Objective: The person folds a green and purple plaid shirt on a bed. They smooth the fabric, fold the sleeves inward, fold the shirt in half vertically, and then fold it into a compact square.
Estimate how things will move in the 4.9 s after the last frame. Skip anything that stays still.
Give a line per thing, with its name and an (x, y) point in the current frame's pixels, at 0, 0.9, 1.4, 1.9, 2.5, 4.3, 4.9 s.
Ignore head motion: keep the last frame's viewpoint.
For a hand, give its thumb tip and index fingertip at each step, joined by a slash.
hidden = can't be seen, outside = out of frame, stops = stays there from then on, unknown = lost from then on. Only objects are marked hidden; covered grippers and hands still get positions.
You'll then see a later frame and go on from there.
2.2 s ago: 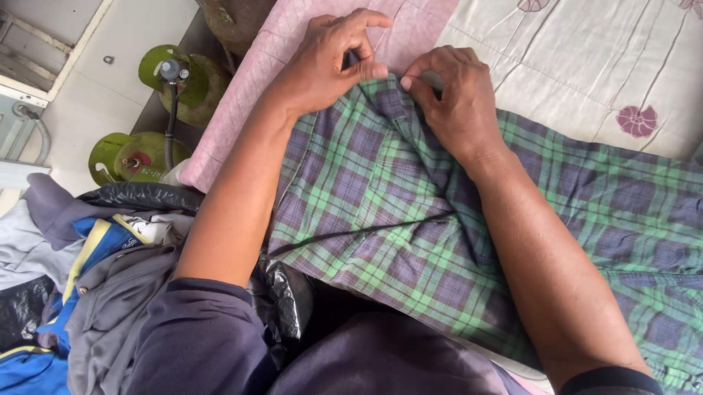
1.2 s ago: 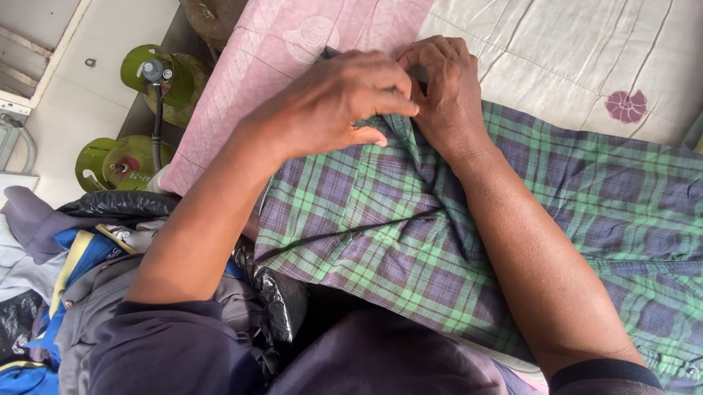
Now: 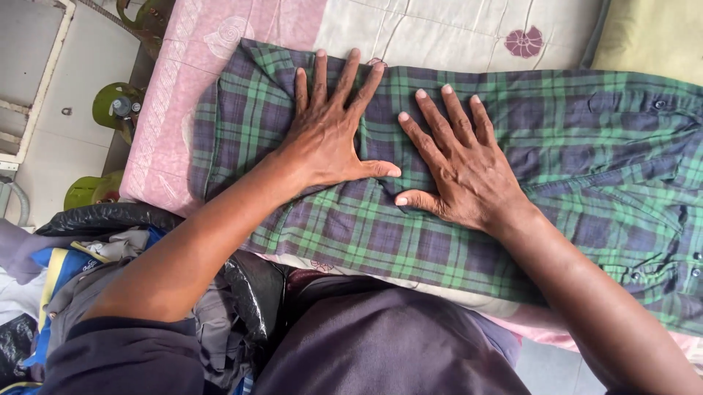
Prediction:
green and purple plaid shirt: (439, 181) (457, 178) (444, 174) (433, 171) (432, 175) (432, 178) (393, 182)
left hand: (398, 175)/(379, 65) (468, 216)/(497, 139) (534, 323)/(608, 258) (591, 331)/(644, 253) (594, 305)/(627, 227) (243, 32)/outside (256, 44)/outside
right hand: (394, 205)/(401, 114) outside outside outside outside (378, 108)/(371, 60) (289, 46)/(284, 43)

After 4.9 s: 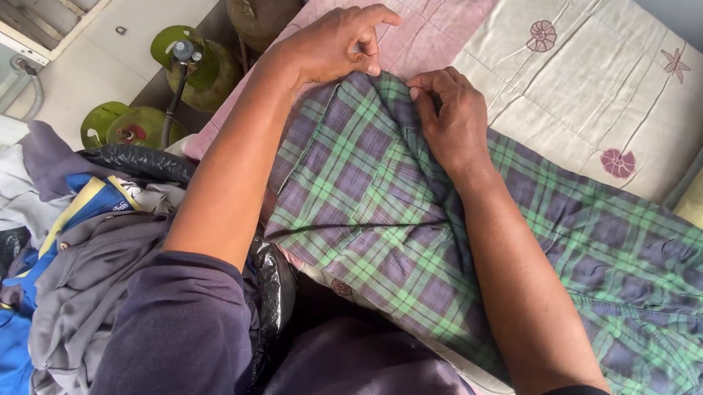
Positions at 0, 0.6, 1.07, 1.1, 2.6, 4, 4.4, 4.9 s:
green and purple plaid shirt: (461, 252) (458, 251) (457, 249) (457, 249) (467, 247) (480, 235) (498, 253) (498, 253)
left hand: (381, 71)/(401, 26) (366, 80)/(377, 67) (373, 64)/(383, 69) (378, 60)/(388, 66) (437, 150)/(428, 59) (274, 249)/(261, 253) (377, 272)/(415, 238) (467, 290)/(506, 250)
right hand: (417, 90)/(414, 85) (416, 97)/(408, 90) (416, 98)/(415, 97) (415, 98)/(415, 97) (436, 123)/(441, 96) (355, 265)/(327, 245) (433, 278)/(455, 214) (526, 292)/(561, 229)

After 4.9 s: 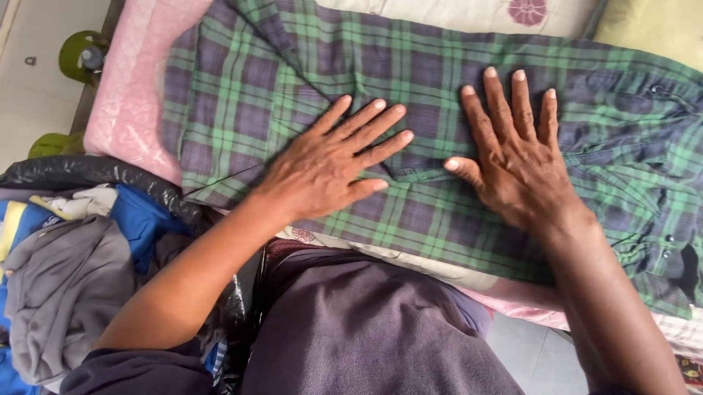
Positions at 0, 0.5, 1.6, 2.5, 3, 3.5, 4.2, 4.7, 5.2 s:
green and purple plaid shirt: (439, 148) (439, 148) (426, 143) (433, 142) (443, 135) (346, 107) (329, 108) (334, 107) (346, 106)
left hand: (388, 185)/(413, 131) (454, 208)/(447, 156) (645, 273)/(672, 261) (616, 256)/(634, 241) (617, 248)/(656, 223) (226, 192)/(237, 191) (241, 205)/(197, 232) (221, 210)/(209, 178) (238, 213)/(220, 173)
right hand: (445, 167)/(465, 91) (532, 144)/(565, 65) outside unknown

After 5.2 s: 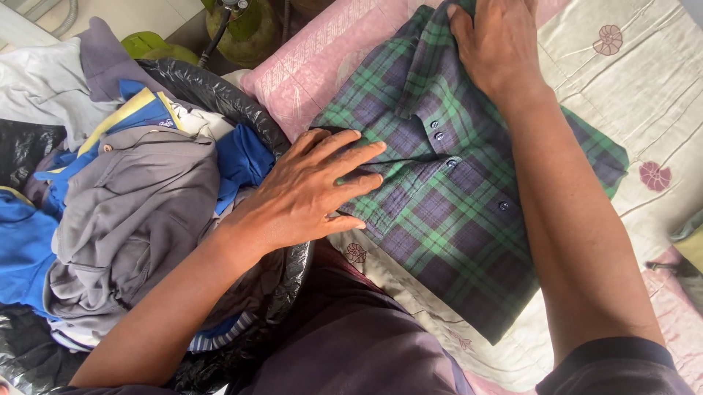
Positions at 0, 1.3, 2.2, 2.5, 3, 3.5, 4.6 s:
left hand: (360, 220)/(375, 182) (367, 95)/(379, 64) (421, 76)/(421, 61) unknown
right hand: (454, 9)/(474, 4) (395, 68)/(396, 55) (473, 18)/(492, 21) (468, 33)/(480, 31) (471, 12)/(473, 19) (496, 20)/(503, 6) (419, 188)/(424, 126)

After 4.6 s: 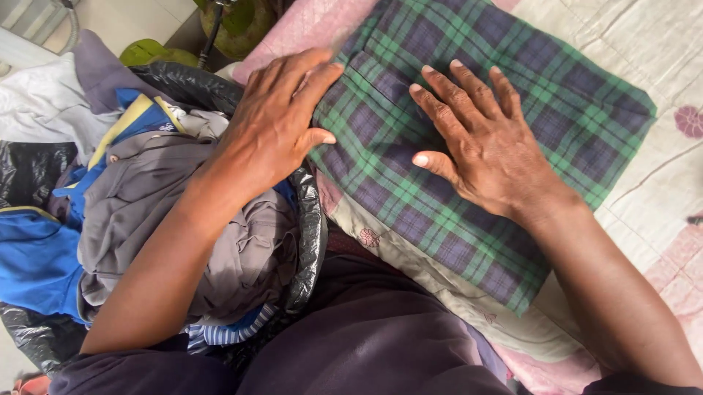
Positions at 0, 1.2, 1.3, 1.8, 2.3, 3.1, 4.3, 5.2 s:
green and purple plaid shirt: (472, 143) (472, 143) (472, 143) (482, 144) (500, 147) (530, 160) (530, 160) (523, 159)
left hand: (335, 141)/(339, 77) (340, 140)/(414, 148) (337, 134)/(402, 138) (342, 24)/(349, 16) unknown
right hand: (416, 160)/(416, 92) (636, 168)/(683, 103) (618, 220)/(602, 162) (636, 227)/(627, 206) (674, 209)/(668, 209) (519, 275)/(558, 226) (585, 304)/(580, 281) (565, 314)/(572, 318)

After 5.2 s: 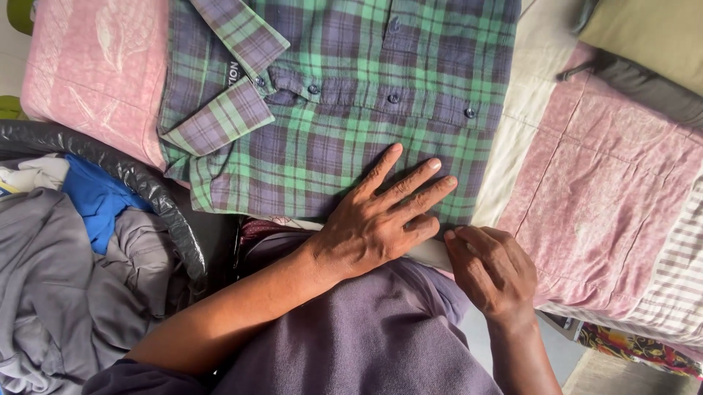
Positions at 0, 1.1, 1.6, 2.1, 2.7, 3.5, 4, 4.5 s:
green and purple plaid shirt: (341, 99) (342, 95) (328, 99) (328, 99) (327, 103) (360, 74) (364, 67) (360, 62)
left hand: (435, 213)/(421, 223) outside (314, 242)/(341, 128) (265, 205)/(260, 114) (222, 174)/(120, 112) outside outside outside
right hand: (449, 236)/(450, 240) outside (341, 33)/outside (322, 164)/(295, 58) outside (494, 24)/(502, 19) outside outside

